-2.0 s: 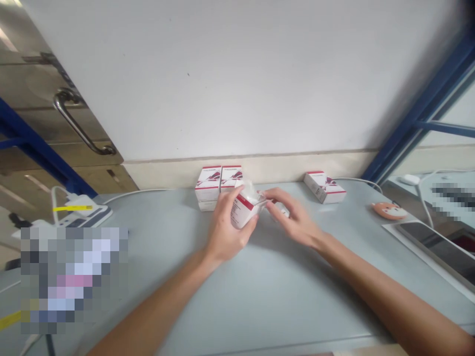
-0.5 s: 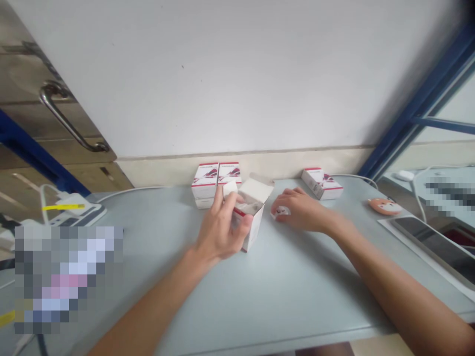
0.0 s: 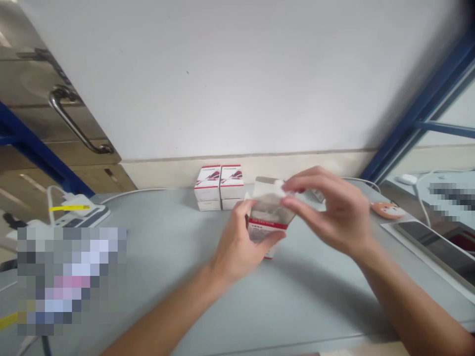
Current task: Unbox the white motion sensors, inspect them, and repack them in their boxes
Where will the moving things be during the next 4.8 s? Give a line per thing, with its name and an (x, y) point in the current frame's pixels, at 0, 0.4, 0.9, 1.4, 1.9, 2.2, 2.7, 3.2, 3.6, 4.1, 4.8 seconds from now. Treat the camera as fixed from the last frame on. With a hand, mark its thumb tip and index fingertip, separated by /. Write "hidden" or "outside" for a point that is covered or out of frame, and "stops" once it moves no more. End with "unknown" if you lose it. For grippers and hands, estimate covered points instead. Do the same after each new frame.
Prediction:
white and red cardboard box: (267, 223) (264, 225) (263, 227) (265, 224) (260, 216) (259, 216) (261, 216) (265, 216) (264, 216) (260, 217) (259, 215)
small white mounting bracket: (281, 188) (255, 209) (261, 209) (267, 208) (262, 207) (265, 207) (267, 209) (270, 211) (268, 210) hidden hidden
small white bracket joint: hidden hidden hidden (293, 204) (294, 182) (274, 193) (274, 199) (278, 202) hidden hidden hidden
left hand: (279, 234)/(255, 202) (279, 231)/(252, 215) (276, 231)/(261, 209) (267, 227)/(261, 205) (263, 223)/(259, 210) (265, 224)/(267, 211) (266, 226)/(268, 214) (268, 228)/(275, 219) (267, 227)/(272, 218) (264, 223)/(266, 207) (263, 218)/(256, 201)
right hand: (284, 199)/(281, 193) (265, 212)/(260, 210) (267, 219)/(258, 220) (288, 204)/(283, 201) (293, 182)/(291, 187) (274, 197)/(277, 203) (274, 201)/(273, 193) (277, 202)/(272, 196) (272, 199)/(270, 193) (268, 202)/(264, 186) (267, 206)/(262, 196)

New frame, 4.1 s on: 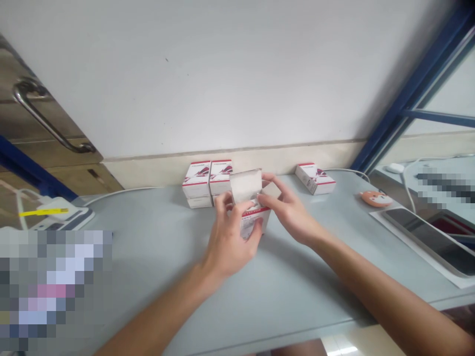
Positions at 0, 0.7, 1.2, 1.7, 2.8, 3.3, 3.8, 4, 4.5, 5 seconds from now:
white and red cardboard box: (251, 213) (249, 211) (249, 212) (236, 202) (198, 167) stops
white and red cardboard box: (315, 179) (315, 179) (315, 179) (315, 179) (315, 179) (315, 179) (312, 177) (309, 178) (250, 200) (245, 202)
left hand: (254, 218)/(255, 203) (253, 213)/(245, 197) (252, 217)/(242, 198) (231, 197)/(218, 182) (181, 183)/(189, 175) unknown
right hand: (257, 197)/(254, 180) (255, 201)/(251, 191) (257, 204)/(252, 203) (244, 220)/(247, 183) (200, 179)/(188, 168) (176, 182)/(170, 167) (301, 178)/(308, 165) (302, 180)/(307, 169) (257, 207)/(250, 169) (255, 186)/(250, 178)

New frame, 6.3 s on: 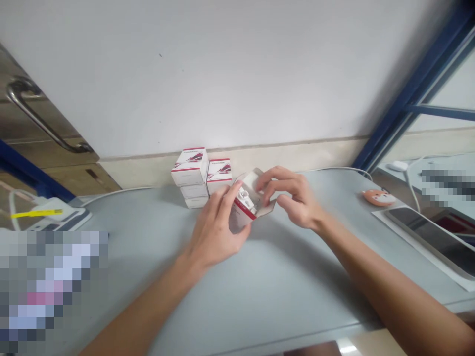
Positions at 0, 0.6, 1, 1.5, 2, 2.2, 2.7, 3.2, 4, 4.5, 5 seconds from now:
white and red cardboard box: (245, 204) (238, 205) (241, 205) (240, 205) (236, 203) (235, 199) (236, 201) (241, 209) (240, 202) (239, 200) (271, 175)
small white mounting bracket: (246, 199) (254, 176) (283, 187) (286, 192) stops
small white bracket joint: hidden hidden hidden hidden (256, 202) (277, 173) (295, 171) (295, 186) stops
white motion sensor: hidden hidden hidden hidden hidden hidden hidden hidden (256, 186) (282, 173) (285, 171)
clear plastic bag: hidden hidden hidden hidden hidden hidden hidden hidden (260, 184) (285, 172) (287, 171)
left hand: (244, 218)/(242, 183) (238, 211)/(246, 183) (238, 213)/(250, 186) (240, 211)/(248, 182) (238, 210)/(245, 181) (237, 208)/(238, 177) (238, 210)/(243, 184) (240, 213)/(253, 200) (246, 209)/(244, 195) (247, 209)/(243, 193) (279, 181)/(276, 168)
right hand: (276, 197)/(267, 210) (262, 176)/(262, 179) (282, 181)/(281, 178) (260, 210)/(249, 213) (255, 208)/(254, 206) (270, 176)/(273, 177) (287, 170)/(282, 170) (264, 203)/(259, 209) (277, 174)/(275, 179) (299, 167)/(301, 161) unknown

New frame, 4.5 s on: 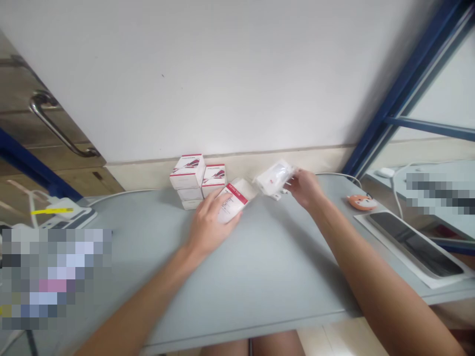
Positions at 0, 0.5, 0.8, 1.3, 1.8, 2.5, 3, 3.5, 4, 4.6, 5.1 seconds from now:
white and red cardboard box: (230, 203) (262, 181) (255, 189) stops
white motion sensor: (272, 179) (275, 177) (277, 176) (249, 205) (242, 218) (242, 219) (242, 218) (243, 219) (244, 218) (250, 226) (245, 227)
clear plastic bag: (275, 178) (278, 177) (279, 177) (260, 186) (250, 177) (251, 180) (243, 180) (249, 179) hidden hidden hidden
left hand: (237, 211)/(233, 197) (269, 186)/(267, 174) (263, 185)/(260, 175) (240, 202)/(251, 205) (244, 221)/(253, 215) (244, 220)/(253, 214) (245, 220)/(252, 214) (245, 220)/(253, 214) (235, 213)/(254, 213) (243, 219)/(256, 219) (240, 218)/(252, 233)

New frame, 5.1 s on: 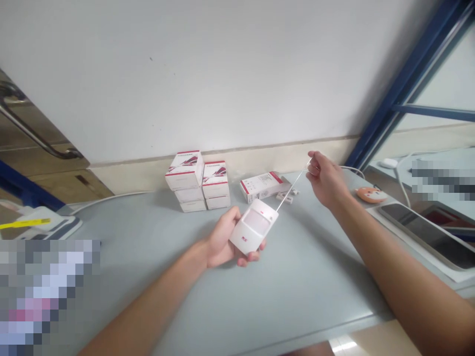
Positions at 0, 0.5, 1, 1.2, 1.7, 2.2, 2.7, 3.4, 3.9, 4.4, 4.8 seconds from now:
white motion sensor: (254, 227) (256, 235) (257, 234) (257, 233) (255, 229) (251, 223) (251, 231) (247, 221) (247, 221) (242, 220) (241, 218)
clear plastic bag: hidden hidden hidden hidden hidden hidden hidden hidden (258, 173) (262, 184) (262, 180)
left hand: (248, 219)/(263, 235) (251, 224)/(267, 240) (249, 223)/(268, 237) (248, 223)/(267, 235) (251, 216)/(267, 230) (246, 211)/(264, 223) (245, 212)/(264, 225) (240, 209)/(258, 216) (240, 209)/(258, 215) (232, 205)/(252, 209) (233, 203)/(252, 212)
right hand: (312, 151)/(310, 156) (322, 148)/(321, 153) (320, 154)/(324, 152) (319, 155)/(325, 151) (293, 171)/(296, 169) (274, 181)/(275, 185) (268, 189)/(265, 189) (272, 189)/(266, 189) (258, 166)/(255, 169) (278, 174)/(274, 176) (281, 171)/(276, 173)

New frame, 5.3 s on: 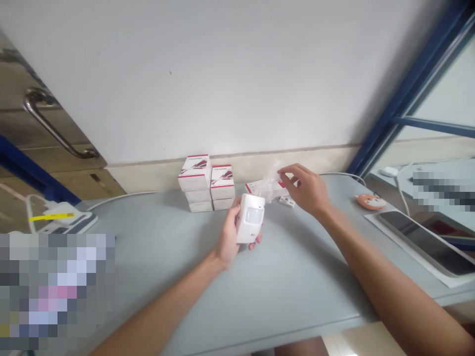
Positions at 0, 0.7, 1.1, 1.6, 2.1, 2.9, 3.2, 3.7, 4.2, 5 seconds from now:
clear plastic bag: (269, 183) (266, 182) (269, 181) (269, 182) (267, 183) (254, 189) (251, 185) (255, 194) (250, 180) (244, 193)
left hand: (244, 204)/(257, 204) (248, 203)/(248, 190) (248, 201)/(252, 187) (248, 200)/(248, 185) (248, 200)/(251, 192) (246, 198)/(250, 197) (246, 197)/(244, 199) (256, 207)/(253, 208) (242, 196)/(242, 201) (251, 206)/(250, 195)
right hand: (283, 176)/(278, 177) (283, 178)/(279, 179) (288, 177)/(283, 177) (288, 179)/(282, 178) (285, 180)/(279, 180) (262, 196)/(262, 198) (260, 198)/(260, 199) (261, 196)/(259, 198) (253, 207)/(252, 210) (257, 199)/(261, 201)

